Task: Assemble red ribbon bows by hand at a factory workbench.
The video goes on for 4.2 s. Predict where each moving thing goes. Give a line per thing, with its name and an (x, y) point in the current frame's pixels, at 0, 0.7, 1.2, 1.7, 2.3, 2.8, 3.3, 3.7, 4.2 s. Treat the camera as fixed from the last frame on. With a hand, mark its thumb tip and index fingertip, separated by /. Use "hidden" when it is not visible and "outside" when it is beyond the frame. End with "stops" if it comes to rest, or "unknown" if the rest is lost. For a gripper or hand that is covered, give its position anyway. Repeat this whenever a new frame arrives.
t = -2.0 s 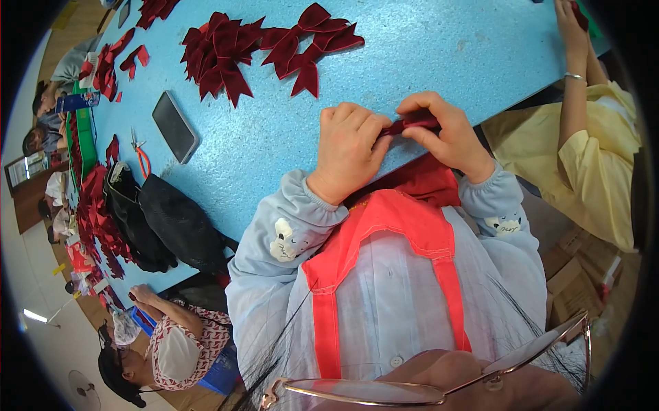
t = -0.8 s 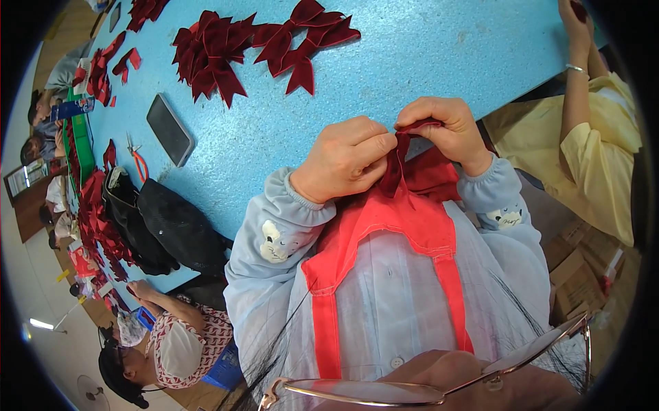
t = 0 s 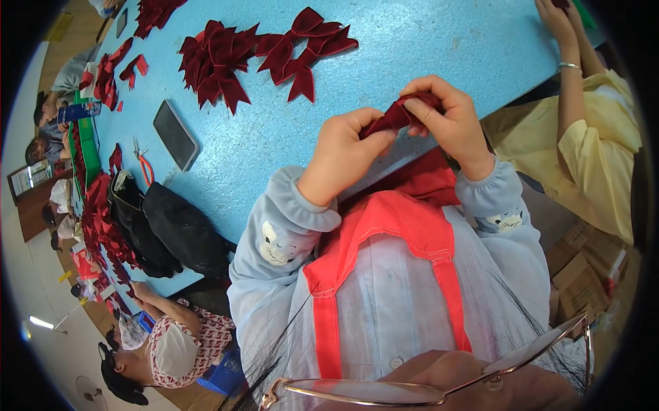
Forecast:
dark red velvet ribbon bow: (396, 115) (391, 119) (383, 116) (395, 115) (401, 111) (412, 112) (399, 115) (389, 116) (389, 116)
left hand: (398, 139)/(394, 131) (374, 159)/(371, 145) (368, 137)/(359, 122) (365, 138)/(363, 120) (399, 134)/(398, 108) (404, 124)/(405, 118) (345, 127)/(350, 113) (369, 108)/(367, 102) (386, 148)/(386, 131)
right hand: (411, 104)/(406, 97) (432, 139)/(428, 130) (397, 118)/(393, 106) (452, 105)/(453, 94) (445, 110)/(446, 89) (431, 100)/(423, 87) (443, 120)/(432, 107) (411, 127)/(393, 118) (420, 117)/(401, 108)

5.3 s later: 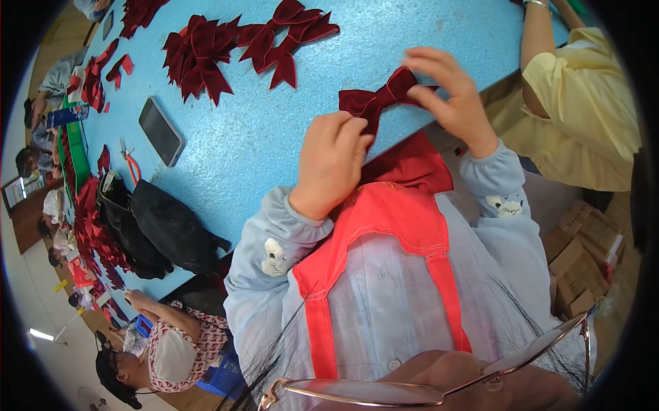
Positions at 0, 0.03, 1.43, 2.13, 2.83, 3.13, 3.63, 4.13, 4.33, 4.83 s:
dark red velvet ribbon bow: (382, 99) (383, 99) (397, 88) (397, 86) (395, 97) (395, 88) (392, 84) (396, 102) (397, 106) (405, 115)
left hand: (367, 138)/(363, 128) (365, 135)/(362, 124) (391, 111)/(394, 96) (393, 115)/(395, 100) (385, 121)/(394, 109) (388, 106)/(390, 89) (397, 72)/(389, 65) (395, 83)/(397, 84) (393, 88)/(396, 87) (410, 103)/(409, 91)
right hand: (416, 87)/(408, 71) (422, 86)/(414, 68) (404, 75)/(407, 71) (410, 67)/(412, 64) (409, 97)/(411, 85) (429, 54)/(432, 48) (411, 113)/(407, 100) (414, 100)/(414, 84) (410, 103)/(406, 89) (419, 88)/(412, 75)

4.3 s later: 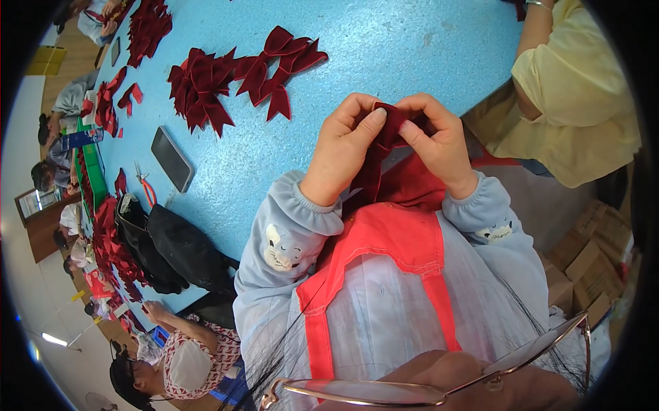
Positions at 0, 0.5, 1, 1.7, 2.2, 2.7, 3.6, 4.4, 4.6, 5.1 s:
dark red velvet ribbon bow: (387, 130) (395, 139) (400, 128) (403, 118) (403, 101) (394, 114) (403, 109) (385, 127) (388, 130) (389, 138)
left hand: (382, 112)/(386, 111) (398, 128)/(398, 114) (403, 145)/(405, 136) (400, 129)/(402, 124) (363, 119)/(366, 118) (386, 138)/(389, 130) (369, 132)/(361, 106) (362, 142)/(362, 133) (367, 143)/(365, 143) (366, 149)/(364, 149)
right hand: (401, 126)/(396, 112) (408, 110)/(401, 98) (393, 115)/(386, 110) (403, 91)/(398, 87) (426, 76)/(423, 73) (414, 90)/(416, 86) (423, 78)/(418, 76) (391, 86)/(390, 84) (389, 89)/(389, 85) (384, 90)/(382, 96)

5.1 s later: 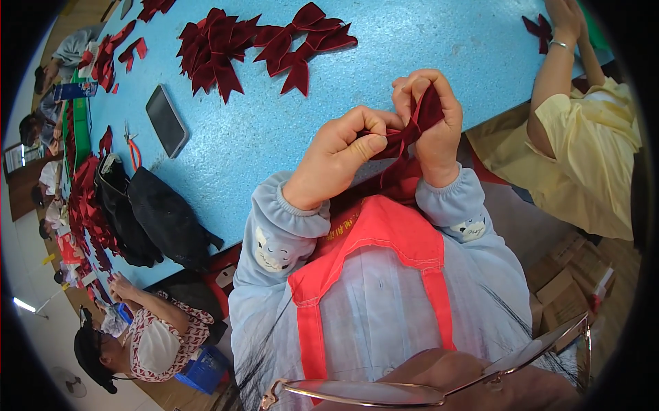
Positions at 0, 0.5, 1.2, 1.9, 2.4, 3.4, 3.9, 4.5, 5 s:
dark red velvet ribbon bow: (410, 134) (412, 139) (382, 141) (393, 184) (371, 114) (380, 109) (391, 100) (388, 108) (393, 119)
left hand: (386, 140)/(382, 140) (384, 136)/(381, 142) (371, 129)/(368, 133) (385, 169)/(379, 175) (364, 121)/(369, 115) (373, 121)/(369, 112) (385, 126)/(385, 114) stops
right hand: (415, 87)/(411, 92) (413, 92)/(403, 95) (391, 154)/(390, 137) (414, 187)/(414, 175) (380, 126)/(383, 118) (387, 117)/(375, 106) (392, 112)/(376, 98) (400, 109)/(387, 110) (407, 95)/(380, 96)

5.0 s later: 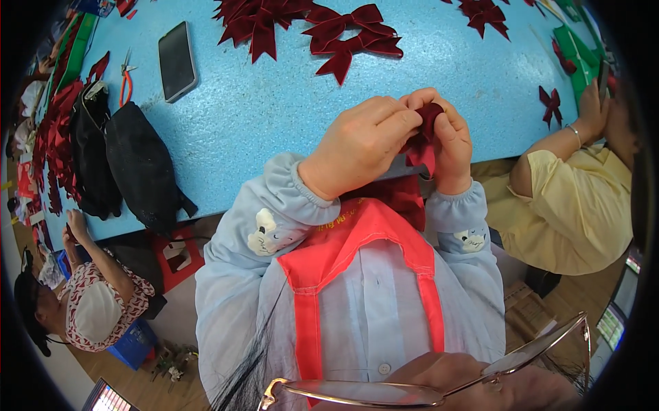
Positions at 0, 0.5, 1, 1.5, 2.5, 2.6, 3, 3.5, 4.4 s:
dark red velvet ribbon bow: (423, 134) (425, 127) (412, 129) (411, 139) (371, 119) (369, 122) (370, 126) (384, 129) (399, 122)
left hand: (409, 134)/(419, 123) (409, 127)/(411, 113) (385, 122)/(391, 107) (392, 126)/(404, 107) (354, 134)/(357, 112) (356, 135)/(356, 118) (360, 141)/(355, 131) (366, 145)/(381, 131) (386, 136)/(396, 126)
right hand: (443, 118)/(416, 110) (452, 116)/(412, 108) (434, 112)/(417, 111) (430, 115)/(409, 115) (384, 127)/(385, 106) (380, 118)/(380, 99) (369, 108)/(365, 84) (433, 151)/(435, 138) (427, 131)/(428, 114)

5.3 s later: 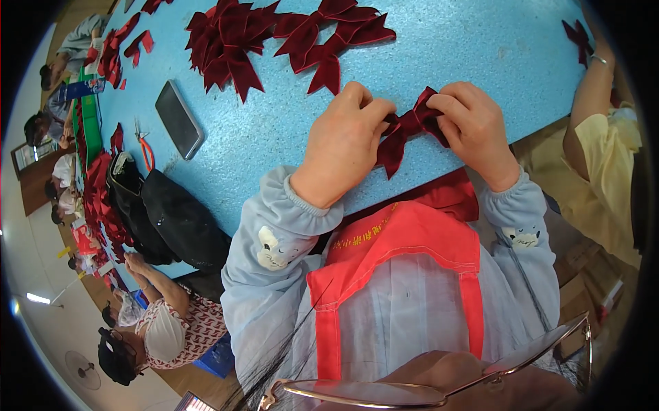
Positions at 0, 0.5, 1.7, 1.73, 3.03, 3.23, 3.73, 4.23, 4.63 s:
dark red velvet ribbon bow: (409, 124) (409, 124) (407, 114) (407, 115) (432, 119) (424, 120) (407, 109) (425, 121) (424, 104)
left hand: (384, 125)/(388, 114) (379, 126)/(383, 120) (385, 118)/(383, 105) (393, 120)/(390, 104) (436, 125)/(435, 118) (424, 106)/(428, 107) (392, 88)/(402, 90) (415, 105)/(417, 108) (375, 117)/(390, 97)
right hand: (447, 114)/(437, 103) (446, 118)/(439, 105) (442, 111)/(435, 97) (443, 111)/(435, 97) (441, 95)/(428, 81) (445, 106)/(435, 79) (467, 98)/(462, 67) (433, 111)/(421, 86) (462, 86)/(449, 71)

